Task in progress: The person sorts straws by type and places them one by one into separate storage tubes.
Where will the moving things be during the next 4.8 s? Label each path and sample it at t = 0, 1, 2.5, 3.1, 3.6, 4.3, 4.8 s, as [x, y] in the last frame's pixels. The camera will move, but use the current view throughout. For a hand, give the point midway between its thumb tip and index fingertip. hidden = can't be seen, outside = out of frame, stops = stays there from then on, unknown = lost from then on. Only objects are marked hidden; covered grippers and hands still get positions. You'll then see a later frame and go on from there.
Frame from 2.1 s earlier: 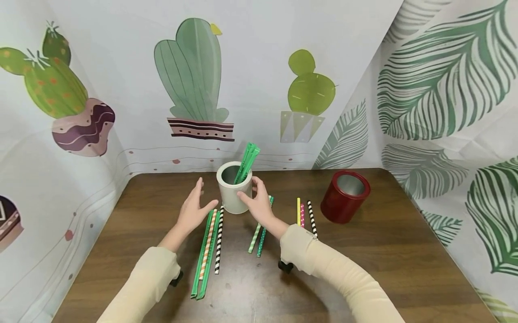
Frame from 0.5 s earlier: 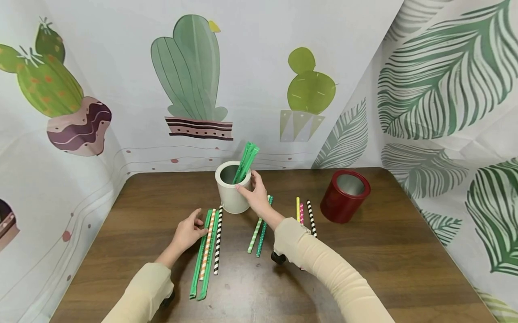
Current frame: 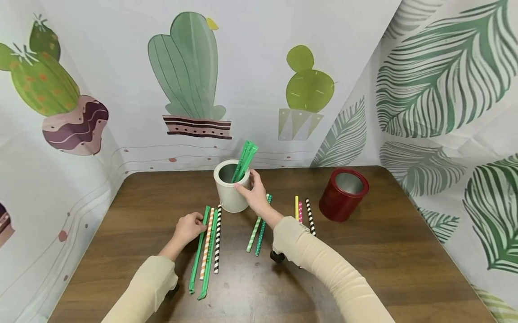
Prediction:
green wrapped straw: [199, 249] [195, 233] [195, 144] [211, 156] [220, 161] [216, 164] [216, 164]
left hand: [205, 224] [200, 207] [184, 130] [208, 147] [221, 158] [215, 163] [203, 174]

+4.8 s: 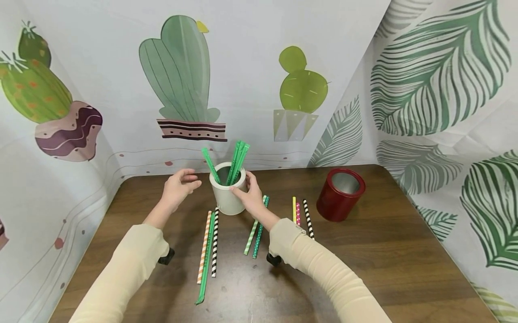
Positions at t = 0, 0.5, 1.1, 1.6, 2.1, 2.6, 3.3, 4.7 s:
green wrapped straw: [208, 257] [208, 257] [208, 257] [208, 257] [206, 257] [202, 257] [203, 252] [196, 199]
left hand: [199, 177] [202, 201] [210, 224] [211, 230] [212, 233] [211, 234] [208, 226] [188, 174]

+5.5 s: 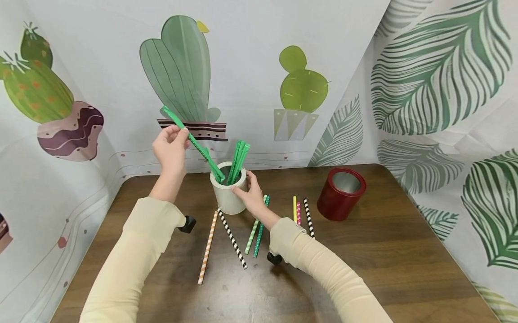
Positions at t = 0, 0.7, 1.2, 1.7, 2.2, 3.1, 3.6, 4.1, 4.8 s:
green wrapped straw: [194, 143] [213, 160] [222, 165] [223, 167] stops
left hand: [186, 128] [211, 152] [221, 164] [224, 168] [219, 171] [204, 198] [201, 213] [202, 220] [204, 223]
right hand: [239, 178] [239, 179] [239, 178] [239, 178] [240, 178] [271, 193] [297, 189] [338, 178] [361, 181]

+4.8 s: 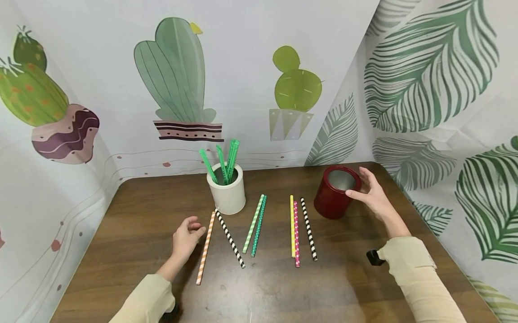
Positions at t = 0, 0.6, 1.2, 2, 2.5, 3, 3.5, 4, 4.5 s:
orange and white striped straw: [206, 248] [206, 248] [207, 247] [208, 244] [231, 238] [264, 208] [288, 172] [305, 154] [325, 162]
left hand: [202, 224] [206, 227] [209, 226] [210, 223] [227, 218] [254, 189] [277, 157] [297, 143] [320, 150]

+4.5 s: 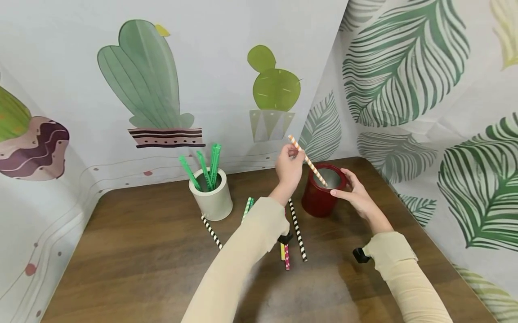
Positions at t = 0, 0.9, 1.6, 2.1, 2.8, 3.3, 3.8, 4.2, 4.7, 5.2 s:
orange and white striped straw: [308, 161] [313, 171] [318, 172] stops
black and white striped straw: [215, 238] [215, 238] [215, 238] [215, 238] [215, 238] [211, 250] [212, 247] [210, 250] [214, 247] [233, 241]
left hand: [302, 150] [312, 166] [293, 176] [259, 200] [222, 223] [210, 226] [207, 226] [204, 225] [209, 224] [224, 221]

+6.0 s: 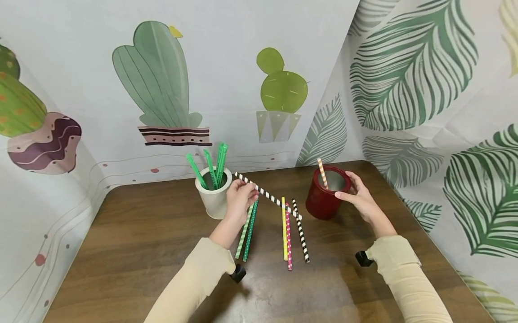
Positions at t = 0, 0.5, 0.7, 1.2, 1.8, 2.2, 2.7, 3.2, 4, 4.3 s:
black and white striped straw: [268, 196] [286, 165] [291, 159] [305, 154] [314, 166] [316, 168] [320, 176] stops
left hand: [253, 185] [271, 154] [278, 147] [296, 139] [311, 157] [317, 163] [320, 174] [304, 173] [253, 204] [249, 209]

